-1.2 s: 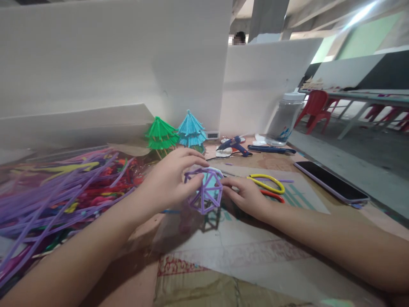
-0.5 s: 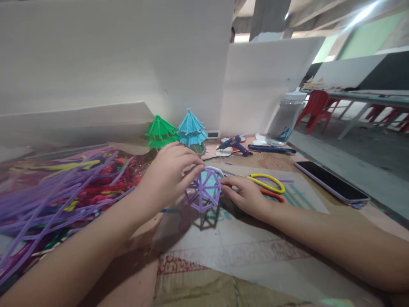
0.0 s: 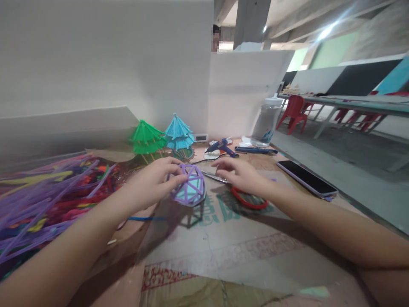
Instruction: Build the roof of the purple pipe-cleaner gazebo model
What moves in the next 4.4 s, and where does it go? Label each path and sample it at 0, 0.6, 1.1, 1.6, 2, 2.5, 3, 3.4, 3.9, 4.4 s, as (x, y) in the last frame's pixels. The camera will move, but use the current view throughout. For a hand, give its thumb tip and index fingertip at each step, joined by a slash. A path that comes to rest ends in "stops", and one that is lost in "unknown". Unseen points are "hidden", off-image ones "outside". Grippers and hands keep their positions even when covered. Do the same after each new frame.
purple pipe-cleaner gazebo frame: (189, 185) (186, 185) (165, 159) (162, 158) (171, 167) (183, 184) (188, 185) (197, 186) stops
scissors with red and yellow handles: (238, 189) (238, 189) (238, 189) (238, 189) (238, 187) (235, 175) (234, 168) stops
short purple pipe cleaner: (255, 181) (255, 181) (255, 181) (255, 181) (255, 181) (255, 181) (255, 181) (245, 182) (215, 187) (213, 188)
left hand: (190, 176)/(183, 185) (185, 172)/(180, 178) (155, 145)/(153, 154) (152, 144)/(151, 151) (164, 153)/(159, 162) (180, 164)/(180, 168) (184, 183)/(187, 160) (189, 190)/(194, 161) (192, 198)/(195, 159) (201, 191)/(200, 184)
right hand: (218, 172)/(211, 169) (221, 168)/(219, 167) (200, 190)/(198, 191) (181, 207)/(175, 205) (248, 192)/(236, 181) (238, 176)/(236, 173) (241, 166)/(237, 167) (238, 181)/(237, 183) (219, 186)/(221, 189) (218, 187)/(219, 187)

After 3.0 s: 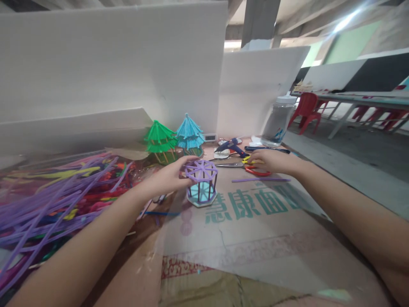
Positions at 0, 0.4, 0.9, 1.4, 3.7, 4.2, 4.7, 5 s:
purple pipe-cleaner gazebo frame: (201, 182) (210, 184) (213, 184) (214, 183) (210, 183) stops
long purple pipe cleaner: hidden hidden hidden hidden hidden (168, 216) (236, 169) (241, 184)
short purple pipe cleaner: (261, 180) (259, 181) (236, 184) (231, 185) (272, 185) stops
left hand: (197, 181)/(199, 158) (202, 188)/(206, 159) (206, 195)/(208, 157) (215, 188)/(213, 182) (118, 159)/(109, 162) (190, 176)/(198, 179) (203, 178)/(206, 175) (211, 187)/(215, 187)
right hand: (252, 165)/(248, 167) (249, 180)/(247, 182) (233, 184)/(234, 187) (231, 185)/(231, 186) (259, 165)/(254, 165) (256, 185)/(241, 180) (254, 169)/(236, 168) (238, 181)/(230, 184)

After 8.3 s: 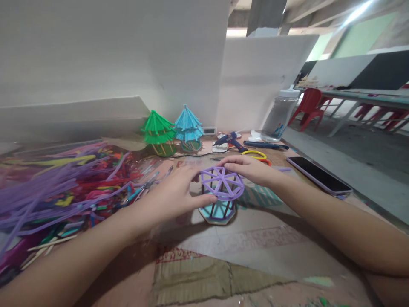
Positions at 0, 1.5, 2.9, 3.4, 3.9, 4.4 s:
purple pipe-cleaner gazebo frame: (219, 195) (222, 195) (207, 175) (195, 166) stops
blue hot glue gun: (228, 139) (228, 139) hidden (261, 152) (235, 183) (235, 183)
long purple pipe cleaner: (238, 186) (234, 174) (219, 181) stops
left hand: (216, 198)/(211, 171) (214, 206)/(207, 190) (207, 188)/(205, 184) (197, 177)/(195, 173) (198, 182)/(194, 178) (199, 183)/(192, 182)

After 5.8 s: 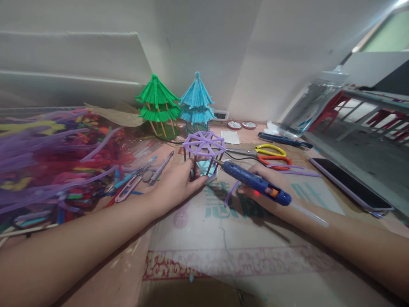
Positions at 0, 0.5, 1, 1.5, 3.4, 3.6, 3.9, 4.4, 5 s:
blue hot glue gun: (254, 182) (255, 181) (255, 176) (262, 178) (261, 177) (261, 177) (260, 175) (262, 177) (274, 149)
right hand: (238, 186)/(246, 185) (237, 185)/(246, 185) (238, 183)/(246, 183) (244, 184)/(247, 181) (242, 184)/(248, 172) (242, 183)/(247, 171) (241, 181)/(248, 170) (242, 183)/(247, 170) (260, 157)/(260, 157)

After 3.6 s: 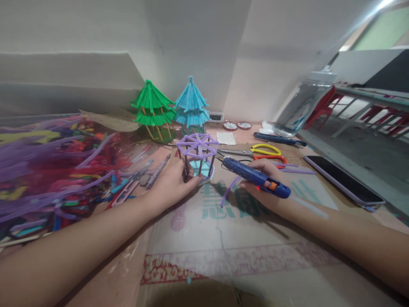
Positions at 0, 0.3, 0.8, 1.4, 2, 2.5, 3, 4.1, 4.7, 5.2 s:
blue hot glue gun: (255, 177) (254, 175) (256, 176) (266, 149) (237, 127) (238, 129) (237, 142) (238, 116) (228, 126) (231, 127)
right hand: (238, 183)/(243, 171) (236, 181)/(243, 170) (238, 183)/(242, 170) (253, 157)/(254, 157) (236, 133)/(239, 134) (252, 142)/(252, 137) (240, 179)/(237, 178) (240, 117)/(239, 127) (231, 127)/(232, 127) (241, 134)/(241, 135)

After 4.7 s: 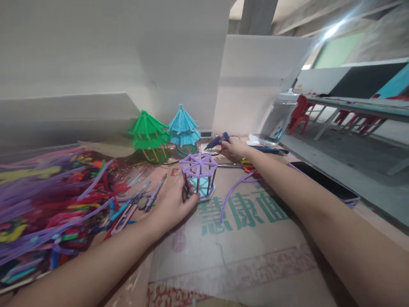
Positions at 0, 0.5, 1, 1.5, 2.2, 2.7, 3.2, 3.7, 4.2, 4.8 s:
long purple pipe cleaner: (238, 182) (238, 182) (229, 200) (226, 190) (229, 186) (228, 187) (226, 183) (229, 181) stops
left hand: (196, 193)/(192, 191) (196, 193)/(192, 191) (194, 189)/(190, 186) (192, 186)/(183, 200) (203, 190)/(206, 194) (201, 186)/(203, 201) (201, 185)/(202, 199) (200, 185)/(204, 195) (199, 185)/(204, 193) (192, 185)/(192, 174)
right hand: (221, 143)/(222, 142) (231, 148)/(231, 149) (229, 203)/(225, 202) (217, 192)/(217, 195) (217, 187)/(220, 190) (214, 185)/(217, 188) (217, 184)/(217, 185) (222, 182)/(221, 184) (221, 184)/(211, 173) (220, 184)/(210, 176)

